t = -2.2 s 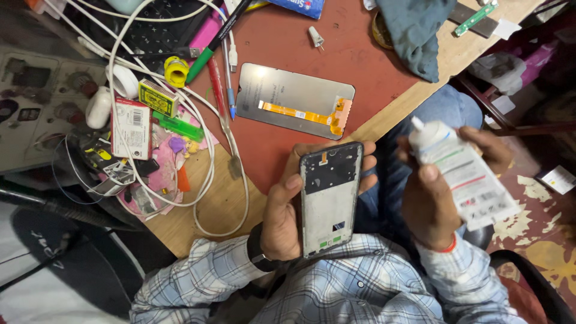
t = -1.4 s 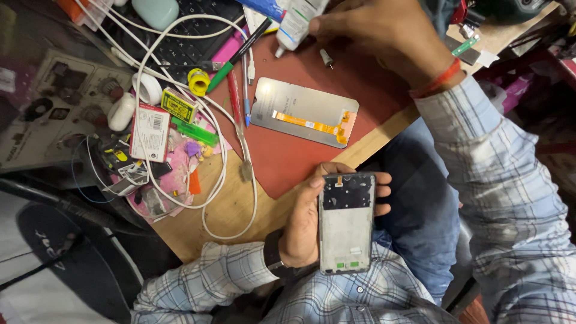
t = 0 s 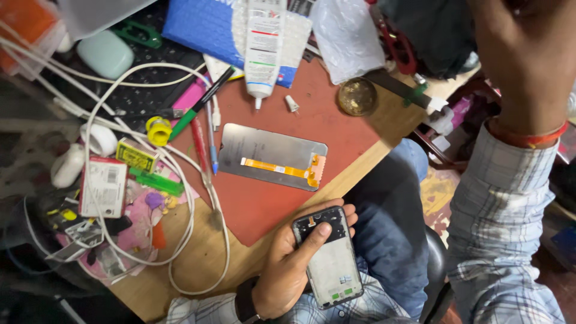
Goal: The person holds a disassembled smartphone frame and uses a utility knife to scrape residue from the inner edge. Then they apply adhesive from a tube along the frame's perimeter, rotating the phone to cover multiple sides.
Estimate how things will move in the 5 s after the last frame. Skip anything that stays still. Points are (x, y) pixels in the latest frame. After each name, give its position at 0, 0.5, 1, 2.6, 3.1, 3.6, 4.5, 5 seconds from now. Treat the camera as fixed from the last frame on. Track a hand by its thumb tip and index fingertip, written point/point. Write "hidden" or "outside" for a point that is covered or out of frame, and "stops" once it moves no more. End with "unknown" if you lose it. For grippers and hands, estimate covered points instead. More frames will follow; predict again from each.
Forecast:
disassembled smartphone frame: (328, 257) (332, 253) (330, 254) (323, 252) (321, 250) (319, 249) (315, 246) (314, 246)
dark grey-blue cloth: (432, 31) (407, 26) (375, 19) outside (397, 58) hidden hidden hidden
left hand: (327, 227)/(342, 203) (334, 223)/(351, 201) (331, 225)/(348, 203) (313, 214)/(335, 198) (297, 218)/(328, 197) (293, 221)/(322, 193) (294, 227)/(320, 198) (295, 230)/(317, 199)
right hand: (490, 12)/(491, 19) (355, 57)/(346, 31) (408, 10)/outside (362, 3)/outside unknown

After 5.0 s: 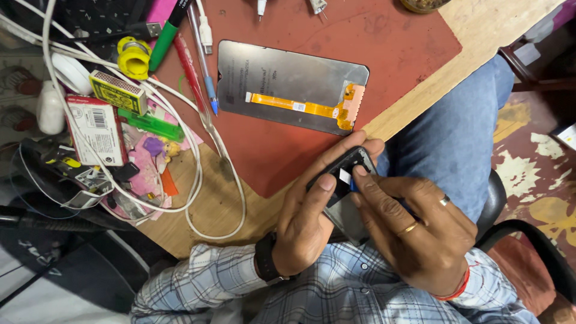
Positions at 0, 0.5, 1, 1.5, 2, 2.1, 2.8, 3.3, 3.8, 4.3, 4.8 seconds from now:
disassembled smartphone frame: (351, 196) (349, 195) (346, 194) (344, 195) (342, 195) (342, 196) (343, 209) (340, 206) (339, 207) (338, 208) (345, 219)
blue utility knife: (383, 198) (379, 198) (377, 199) (377, 199) (386, 198) (386, 201) (473, 160) (403, 152) (436, 158) (455, 159) (433, 170)
tiny thin black strip: hidden hidden hidden hidden hidden (368, 133) (368, 133) (363, 134) (380, 145) (374, 147) (352, 162)
left hand: (326, 177)/(357, 136) (327, 178)/(357, 139) (326, 177)/(356, 138) (323, 177)/(353, 139) (320, 175)/(350, 138) (321, 175)/(352, 139) (294, 181)/(332, 144) (299, 182)/(334, 142) (299, 182)/(341, 140) (298, 183)/(344, 140) (316, 181)/(338, 156)
right hand: (358, 195)/(363, 170) (352, 197)/(355, 171) (351, 199)/(354, 170) (346, 200)/(353, 172) (360, 188)/(364, 163) (374, 182)/(371, 163) (506, 135)/(492, 132) (374, 146)/(374, 122) (398, 137)/(407, 136) (392, 137)/(433, 130) (380, 161)/(409, 146)

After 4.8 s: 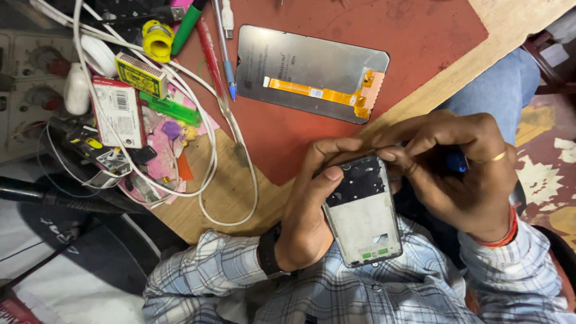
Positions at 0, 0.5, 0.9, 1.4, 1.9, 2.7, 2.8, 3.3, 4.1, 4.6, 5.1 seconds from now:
disassembled smartphone frame: (362, 211) (361, 211) (362, 207) (364, 203) stops
blue utility knife: (457, 162) (461, 171) (488, 121) (524, 116) (413, 200) (415, 184) stops
tiny thin black strip: (372, 151) (373, 158) (385, 122) (405, 64) stops
left hand: (334, 170)/(357, 148) (354, 185)/(355, 160) (359, 180)/(360, 158) (360, 176)/(357, 153) (359, 176)/(358, 160) (357, 177)/(358, 162) (358, 178)/(358, 158) (357, 176)/(359, 156) (357, 177)/(359, 163) (356, 178)/(361, 158) (356, 178)/(358, 164)
right hand: (400, 152)/(432, 136) (398, 159)/(436, 137) (429, 89)/(478, 70) (469, 97)/(503, 71) (383, 185)/(396, 168) (371, 186)/(383, 163) (371, 187)/(383, 164) (370, 183)/(384, 162) (374, 180)/(383, 161) (369, 184)/(380, 162) (370, 181)/(385, 162)

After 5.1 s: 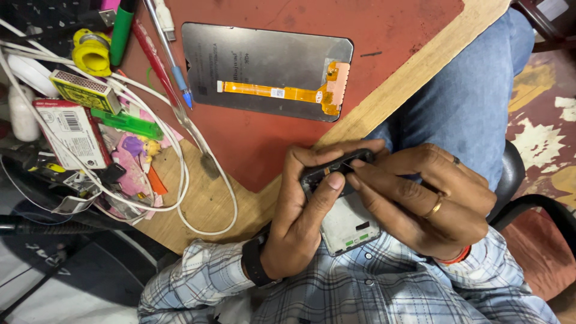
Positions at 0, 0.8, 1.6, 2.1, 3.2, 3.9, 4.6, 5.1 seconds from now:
disassembled smartphone frame: (342, 202) (342, 203) (340, 203) hidden (358, 226) (349, 215) (326, 214) (327, 221)
blue utility knife: (398, 182) (399, 185) (396, 181) (458, 231) (489, 132) (432, 64) (444, 142) (423, 201)
tiny thin black strip: (370, 54) (370, 54) (370, 54) (370, 54) (370, 54) (370, 54) (369, 135) (369, 180)
left hand: (336, 179)/(337, 164) (334, 179)/(335, 160) (335, 180)/(336, 157) (390, 273)/(404, 245) (353, 192)/(363, 174) (364, 188)/(365, 150) (359, 193)/(353, 149) (357, 189)/(349, 165)
right hand: (352, 180)/(364, 161) (351, 178)/(361, 177) (352, 178)/(362, 161) (521, 181)/(513, 180) (463, 135)/(480, 117) (409, 59)/(409, 45) (409, 110)/(407, 107) (399, 166)/(400, 163)

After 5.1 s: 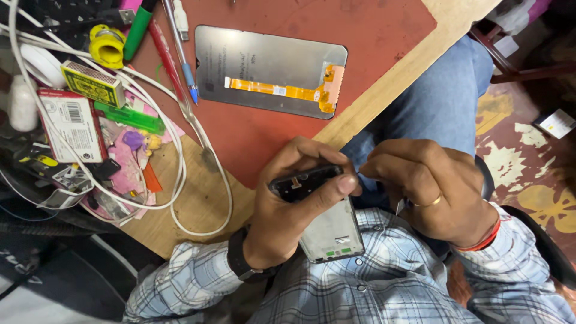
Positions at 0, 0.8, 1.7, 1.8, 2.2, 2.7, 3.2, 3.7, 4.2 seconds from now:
blue utility knife: (407, 193) (427, 180) (421, 179) (420, 178) (421, 175) (421, 181) (419, 184) stops
right hand: (384, 164)/(385, 158) (374, 176)/(379, 166) (371, 173)/(374, 163) (371, 173)/(374, 164) (374, 170)/(375, 163) (374, 172)/(378, 163) (369, 173)/(377, 166) stops

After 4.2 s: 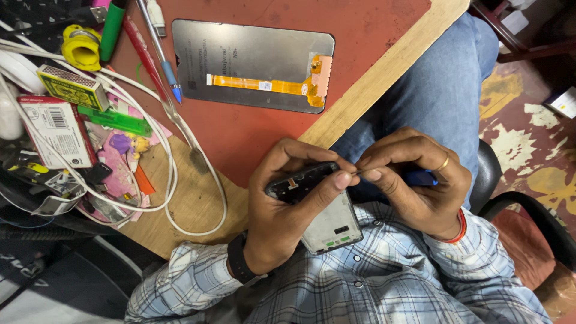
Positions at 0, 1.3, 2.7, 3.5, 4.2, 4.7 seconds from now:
disassembled smartphone frame: (318, 208) (345, 224) (344, 231) (343, 228) (336, 231) (336, 224)
blue utility knife: (419, 179) (425, 195) (415, 197) (417, 202) (426, 214) (424, 198)
tiny thin black strip: (356, 173) (358, 176) (347, 179) (346, 179) hidden hidden
left hand: (342, 179)/(329, 160) (360, 203)/(347, 177) (334, 187)/(339, 176) stops
right hand: (368, 168)/(377, 161) (366, 177)/(377, 168) (354, 181)/(366, 173) (353, 182)/(366, 169) (357, 182)/(360, 171) (356, 186)/(365, 166)

